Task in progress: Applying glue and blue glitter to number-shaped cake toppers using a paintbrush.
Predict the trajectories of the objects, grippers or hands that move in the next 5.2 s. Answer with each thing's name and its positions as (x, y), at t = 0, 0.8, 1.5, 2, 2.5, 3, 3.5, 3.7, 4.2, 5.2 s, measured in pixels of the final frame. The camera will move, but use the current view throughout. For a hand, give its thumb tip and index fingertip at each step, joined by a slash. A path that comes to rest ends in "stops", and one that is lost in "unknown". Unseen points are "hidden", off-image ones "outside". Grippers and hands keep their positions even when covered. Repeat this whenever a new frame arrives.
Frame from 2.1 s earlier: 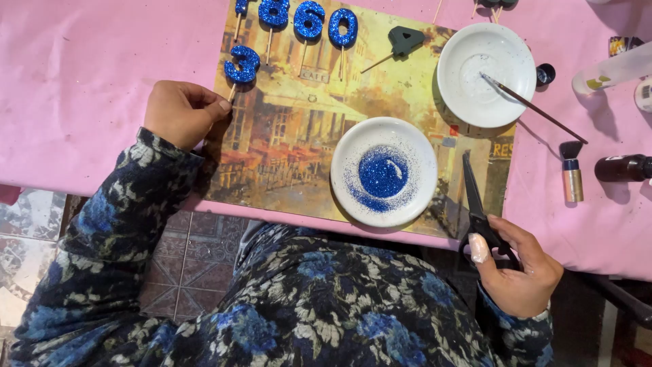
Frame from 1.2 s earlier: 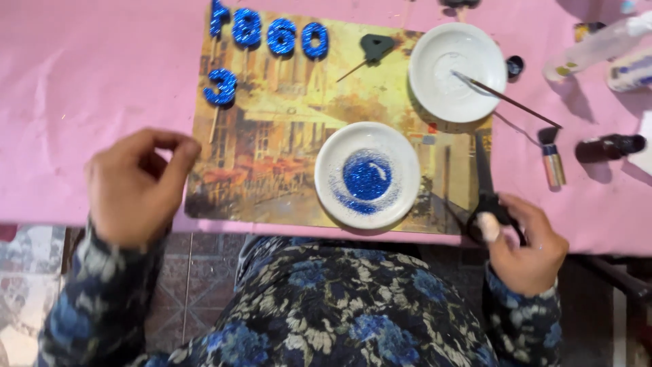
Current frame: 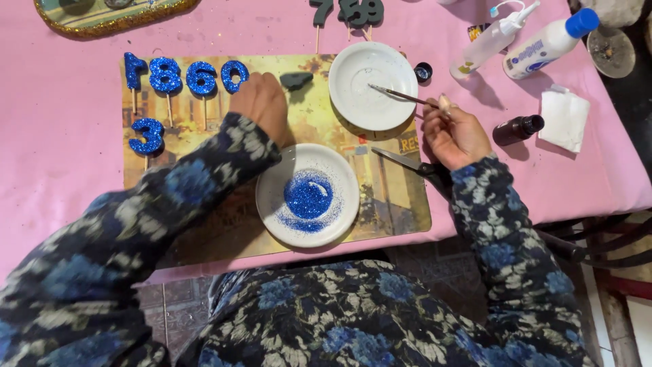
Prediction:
dark green number 4 topper: (294, 82) (272, 188) (276, 191) (289, 201) (292, 190) (314, 203) (338, 226) (339, 227) (305, 234) (290, 249)
thin brown paintbrush: (416, 100) (437, 104) (445, 108) (420, 137) (381, 186) (417, 188) (419, 188) (422, 195) (383, 212) (356, 228)
left hand: (278, 95)/(273, 98) (242, 211)/(255, 211) (255, 217)/(263, 212) (268, 238)/(275, 231) (276, 227)/(281, 225) (286, 217)/(300, 220) (301, 233)/(317, 238) (305, 236)/(317, 243) (274, 246)/(289, 255) (266, 263)/(277, 271)
right hand: (443, 101)/(430, 102) (451, 95)/(442, 99) (464, 95)/(456, 99) (455, 124)/(439, 131) (444, 179)/(427, 183) (455, 172)/(438, 172) (452, 167)/(435, 170) (451, 174)/(437, 177) (412, 197)/(398, 200) (394, 223)/(384, 227)

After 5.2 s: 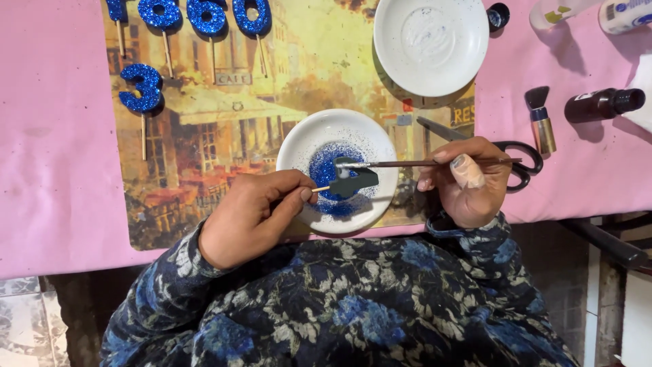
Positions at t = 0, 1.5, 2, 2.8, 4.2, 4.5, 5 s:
dark green number 4 topper: (351, 181) (355, 191) (355, 191) (349, 185) (330, 155) (333, 156) (343, 160)
thin brown paintbrush: (428, 163) (429, 172) (433, 171) (442, 182) (512, 69) (504, 66) (504, 125)
left hand: (306, 190)/(317, 200) (309, 196)/(319, 209) (307, 196)/(317, 209) (303, 195)/(313, 208) (309, 195)/(318, 200) (314, 198)/(318, 197) (324, 204)/(328, 204)
right hand: (458, 160)/(441, 163) (457, 173)/(440, 170) (463, 169)/(447, 168) (464, 189)/(452, 183) (512, 65)/(509, 61) (517, 63)/(508, 61) (565, 128)/(532, 126)

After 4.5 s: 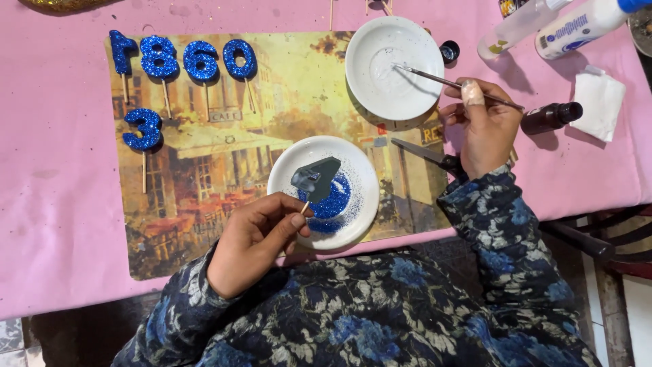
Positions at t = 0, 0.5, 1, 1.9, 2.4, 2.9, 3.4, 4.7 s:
dark green number 4 topper: (316, 178) (324, 181) (328, 185) (334, 190) (333, 191) (334, 192) (336, 193) (331, 187)
thin brown paintbrush: (458, 87) (460, 137) (436, 213) (439, 240) (431, 245) (440, 241) (441, 229) (410, 265)
left hand: (301, 218)/(306, 216) (311, 222)/(315, 221) (313, 223)/(316, 225) (312, 224)/(315, 223) (317, 228)/(321, 231) (317, 230)/(322, 235) (319, 230)/(323, 233) (311, 222)/(315, 226)
right hand: (468, 84)/(461, 82) (509, 135)/(484, 136) (429, 239)/(435, 206) (430, 258)/(426, 229) (423, 262)/(416, 233) (428, 256)/(430, 227) (428, 252)/(424, 214) (386, 275)/(387, 246)

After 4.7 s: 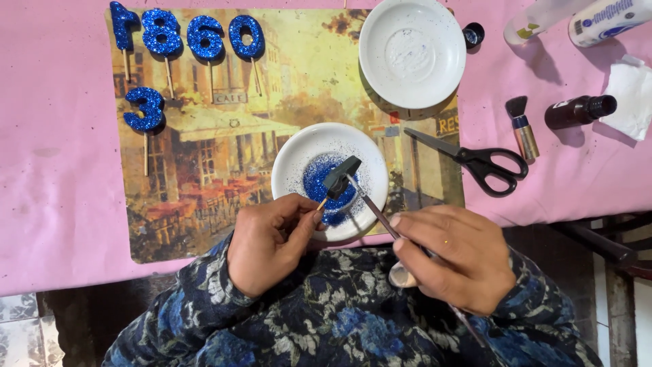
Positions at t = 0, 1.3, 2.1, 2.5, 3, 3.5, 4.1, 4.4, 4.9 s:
dark green number 4 topper: (340, 177) (349, 191) (347, 186) (343, 180) (337, 173) stops
thin brown paintbrush: (423, 267) (448, 184) (426, 186) (429, 196) (415, 218) (401, 223) (426, 235) (425, 232) (429, 229)
left hand: (318, 214)/(321, 218) (326, 228)/(331, 232) (321, 225)/(330, 226) (319, 222)/(328, 222) (316, 215)/(323, 216) stops
right hand: (396, 276)/(398, 245) (464, 196)/(456, 180) (459, 179)/(440, 182) (456, 201)/(436, 192) (420, 232)/(418, 222) (417, 250)/(401, 246) (429, 249)/(424, 228) (428, 250)/(424, 227) (427, 244)/(423, 224)

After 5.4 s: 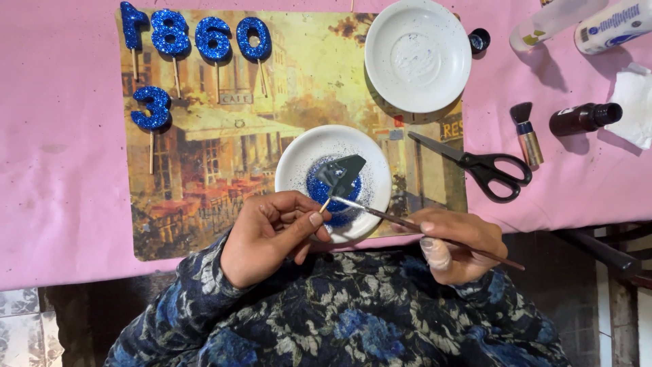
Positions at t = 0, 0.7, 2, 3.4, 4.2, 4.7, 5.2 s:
dark green number 4 topper: (341, 175) (320, 166) (337, 179) (338, 183) stops
thin brown paintbrush: (428, 231) (495, 101) (444, 186) (436, 197) (441, 201) (451, 186) (444, 180)
left hand: (319, 218)/(329, 217) (315, 211)/(324, 208) (330, 228)/(332, 224) (332, 231)/(333, 229) stops
right hand: (426, 245)/(422, 227) (493, 97)/(488, 89) (460, 202)/(447, 181) (445, 217)/(441, 197) (447, 218)/(442, 199) (447, 187)/(440, 183) (457, 180)/(445, 177)

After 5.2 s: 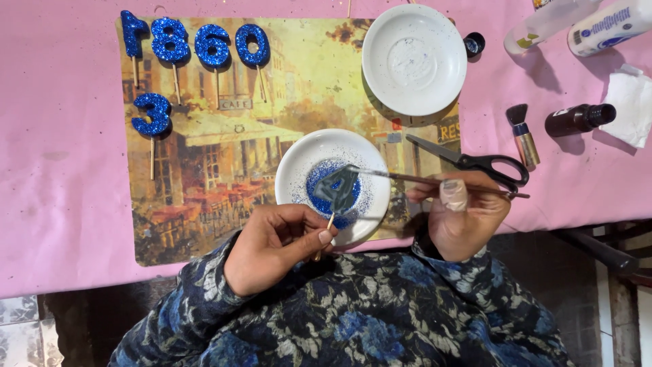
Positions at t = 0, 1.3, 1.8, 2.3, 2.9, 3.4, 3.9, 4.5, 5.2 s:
dark green number 4 topper: (337, 188) (331, 185) (328, 183) (330, 181) (331, 184) (333, 183) (333, 184) (329, 181) (319, 174)
thin brown paintbrush: (438, 182) (437, 197) (439, 217) (434, 218) (439, 198) (400, 187) (410, 182) (429, 189) (473, 50)
left hand: (330, 236)/(333, 233) (325, 234)/(330, 231) (323, 232)/(328, 230) (324, 231)/(328, 230) (324, 232)/(329, 229) (328, 233)/(333, 230) (328, 233)/(333, 230) (324, 232)/(330, 229) (318, 225)/(321, 225)
right hand: (451, 182)/(439, 180) (442, 208)/(443, 197) (427, 222)/(430, 218) (436, 229)/(435, 216) (448, 202)/(441, 196) (419, 186)/(411, 184) (430, 175)/(417, 180) (450, 183)/(440, 185) (477, 41)/(473, 53)

